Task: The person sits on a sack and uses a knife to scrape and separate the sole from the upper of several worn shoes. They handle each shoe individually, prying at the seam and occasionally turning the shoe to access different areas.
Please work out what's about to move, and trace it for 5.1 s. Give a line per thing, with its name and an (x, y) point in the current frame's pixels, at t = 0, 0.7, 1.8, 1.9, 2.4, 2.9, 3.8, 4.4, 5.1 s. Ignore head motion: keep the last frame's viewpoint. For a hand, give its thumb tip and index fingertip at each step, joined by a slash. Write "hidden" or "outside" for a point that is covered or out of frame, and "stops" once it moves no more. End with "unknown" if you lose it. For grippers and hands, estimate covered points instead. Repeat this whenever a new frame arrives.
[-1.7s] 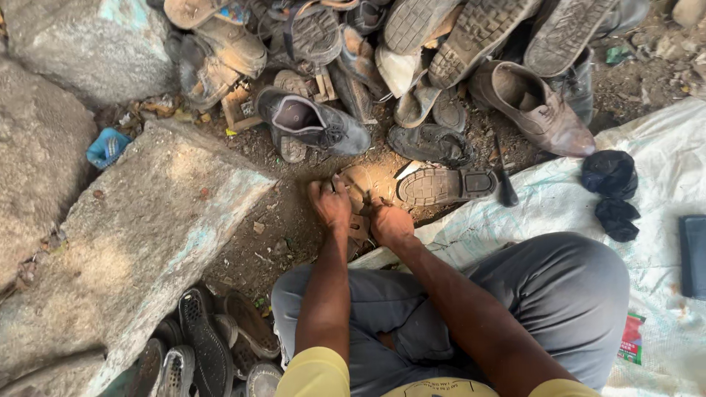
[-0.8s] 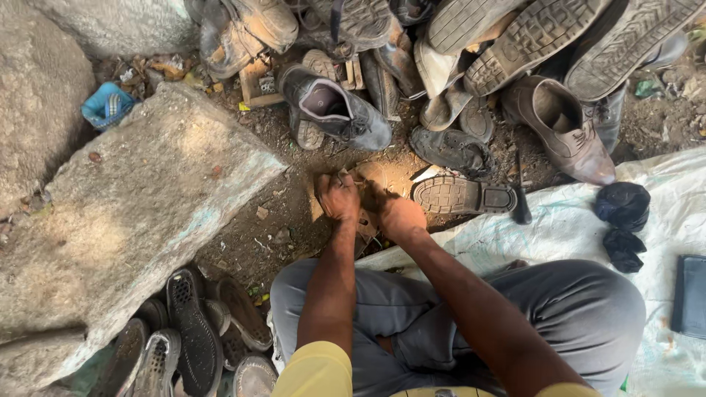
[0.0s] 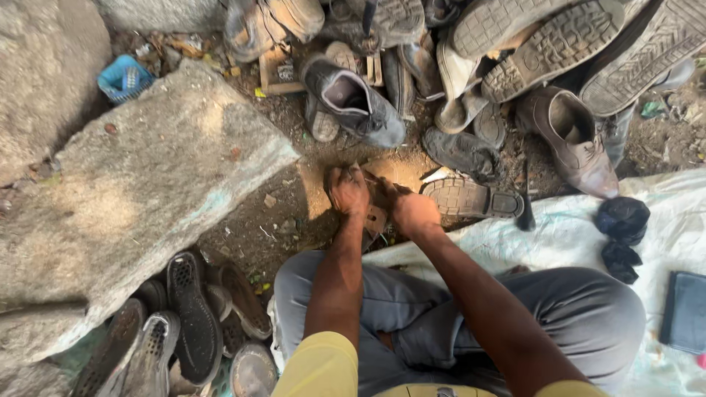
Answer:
knife with blue handle: (381, 183) (406, 195) (390, 195) (389, 202) (403, 177) (382, 237) (402, 207) (402, 209) (402, 224)
rounded tan sole piece: (346, 180) (350, 182) (352, 176) (346, 174) (335, 176) (342, 206) (119, 383) stops
flat brown sole piece: (373, 221) (374, 218) (368, 218) (364, 215) (363, 212) (365, 206) (370, 193) stops
left hand: (356, 169)/(354, 176) (357, 171)/(354, 173) (359, 174)/(355, 164) (355, 173)/(353, 165) (331, 165)/(332, 165) (359, 202)/(342, 175) (388, 206)/(367, 176) (384, 184)/(362, 174) (381, 179)/(361, 173)
right hand: (400, 212)/(397, 203) (416, 214)/(417, 213) (396, 211)/(396, 215) (398, 220)/(399, 225) (389, 200)/(412, 186) (364, 252)/(368, 242) (409, 220)/(409, 216) (405, 217)/(406, 216) (408, 237)/(410, 226)

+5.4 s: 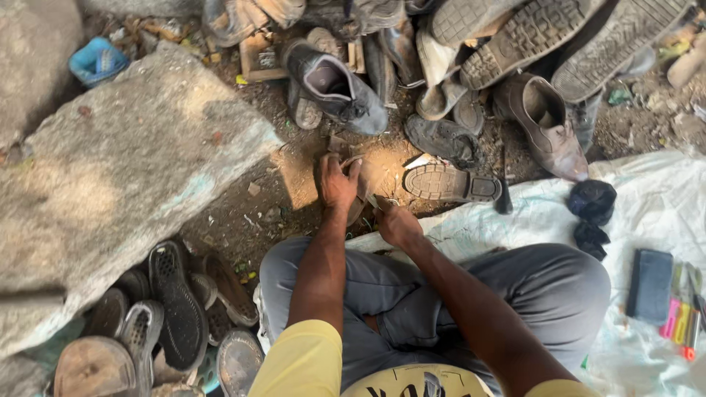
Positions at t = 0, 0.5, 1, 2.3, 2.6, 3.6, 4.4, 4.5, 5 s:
knife with blue handle: (374, 203) (374, 217) (383, 222) (565, 159) (504, 143) (493, 148) (443, 164) (445, 156) (419, 175)
flat brown sole piece: (349, 180) (347, 181) (345, 176) (359, 164) (224, 229) outside (126, 389) stops
small dusty black shoe with treaded sole: (451, 184) (451, 184) (451, 184) (451, 184) (451, 184) (451, 184) (429, 186) (426, 189) (362, 174)
left hand: (360, 164)/(339, 159) (359, 162)/(339, 160) (353, 160)/(336, 161) (365, 196)/(342, 181) (216, 258)/(225, 251) (96, 393)/(62, 387) (392, 232)/(379, 215) (396, 224)/(383, 207) (355, 190)/(337, 174)
right hand: (380, 214)/(382, 203) (378, 224)/(381, 214) (395, 240)/(404, 234) (539, 168)/(546, 161) (476, 172)/(490, 156) (468, 178)/(483, 159) (448, 187)/(457, 177) (439, 191)/(451, 178) (422, 186)/(421, 174)

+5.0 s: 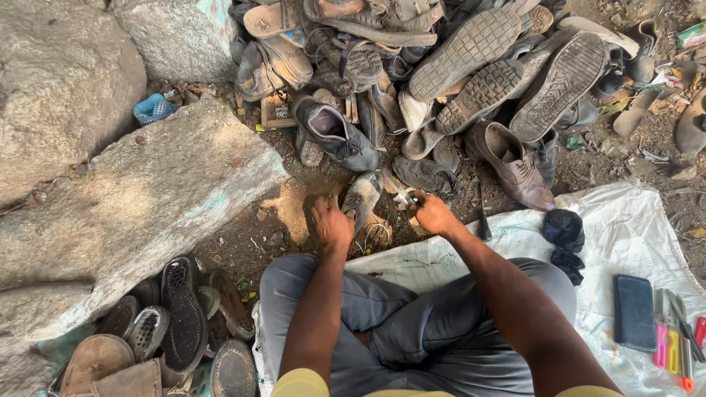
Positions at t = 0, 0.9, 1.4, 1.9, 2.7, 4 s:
knife with blue handle: (408, 197) (374, 222) (365, 207) (368, 215) (362, 207) (366, 210)
small dusty black shoe with treaded sole: (361, 198) (366, 194) (370, 192) stops
left hand: (355, 212)/(339, 199) (357, 218)/(354, 212) (355, 218)/(354, 209) stops
right hand: (411, 206)/(410, 197) (385, 230)/(388, 231) (378, 222)/(374, 210) (380, 239)/(381, 217) (374, 231)/(376, 212) (381, 227)/(377, 214)

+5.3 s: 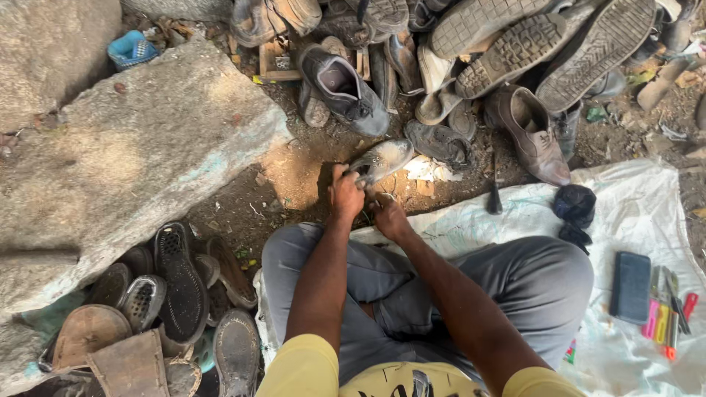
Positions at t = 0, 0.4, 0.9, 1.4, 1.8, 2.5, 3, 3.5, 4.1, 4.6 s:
knife with blue handle: (372, 198) (371, 199) (374, 208) (379, 204) (379, 207) (381, 218) (382, 214) (379, 215) (379, 219) (406, 216)
left hand: (360, 184)/(357, 177) (362, 184)/(358, 178) (372, 189)/(366, 181) (383, 187)/(386, 167) (386, 183)/(385, 168) (389, 179)/(391, 168) (389, 176)/(387, 163) (387, 171)/(384, 162) (373, 199)/(373, 196) (403, 199)/(399, 191)
right hand: (373, 205)/(372, 196) (369, 207)/(367, 203) (369, 212)/(368, 206) (381, 211)/(381, 207) (380, 217)/(381, 214) (377, 227)/(380, 221) (377, 224)/(382, 213) (374, 224)/(380, 216) (375, 231)/(381, 220) (409, 233)/(411, 228)

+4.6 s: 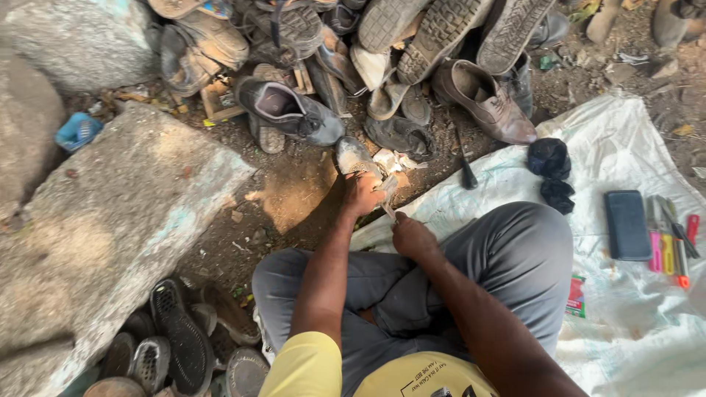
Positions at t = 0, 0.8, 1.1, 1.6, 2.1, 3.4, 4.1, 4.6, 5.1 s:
knife with blue handle: (389, 211) (392, 212) (376, 208) (363, 198) (362, 203) (359, 229) (362, 235) (356, 206) (356, 225)
small dusty black shoe with treaded sole: (362, 169) (359, 174) (335, 212) (336, 198) (334, 199) (334, 197) (337, 201) (328, 192) (331, 190)
left hand: (382, 196)/(378, 188) (385, 186)/(379, 182) (371, 194)/(355, 188) (355, 186)/(344, 181) (352, 186)/(347, 184) (342, 178)/(337, 176) (365, 201)/(340, 184) (338, 175)/(320, 174) (334, 173)/(324, 173)
right hand: (396, 227)/(397, 222) (390, 233)/(397, 222) (382, 228)/(387, 215) (363, 204)/(365, 199) (362, 216)/(366, 205) (364, 255)/(369, 230) (371, 251)/(367, 235) (355, 211)/(353, 197) (362, 237)/(364, 230)

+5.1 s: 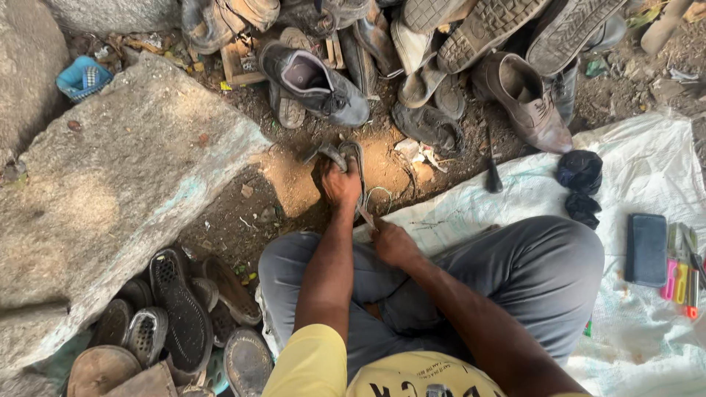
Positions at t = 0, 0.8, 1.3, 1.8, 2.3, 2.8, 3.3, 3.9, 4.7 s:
knife with blue handle: (367, 217) (367, 229) (378, 214) (370, 212) (363, 221) (375, 206) (374, 196) (369, 204) (373, 192)
small dusty black shoe with treaded sole: (345, 176) (344, 179) (347, 181) (344, 173) (344, 173) (325, 182) (318, 183) (321, 185) (338, 188)
left hand: (351, 159)/(340, 157) (336, 156)/(336, 159) (356, 164)/(328, 152) (368, 170)/(360, 166) (369, 161)/(359, 162) (348, 150)/(326, 159) (364, 180)/(359, 175) (365, 178)/(356, 173) (351, 160)/(344, 161)
right hand: (372, 230)/(374, 223) (374, 250)/(378, 231) (383, 223)/(374, 210) (371, 221)/(374, 207) (368, 239)/(372, 223) (383, 219)/(381, 201) (378, 209)/(380, 195) (373, 222)/(375, 209) (377, 206)/(381, 194)

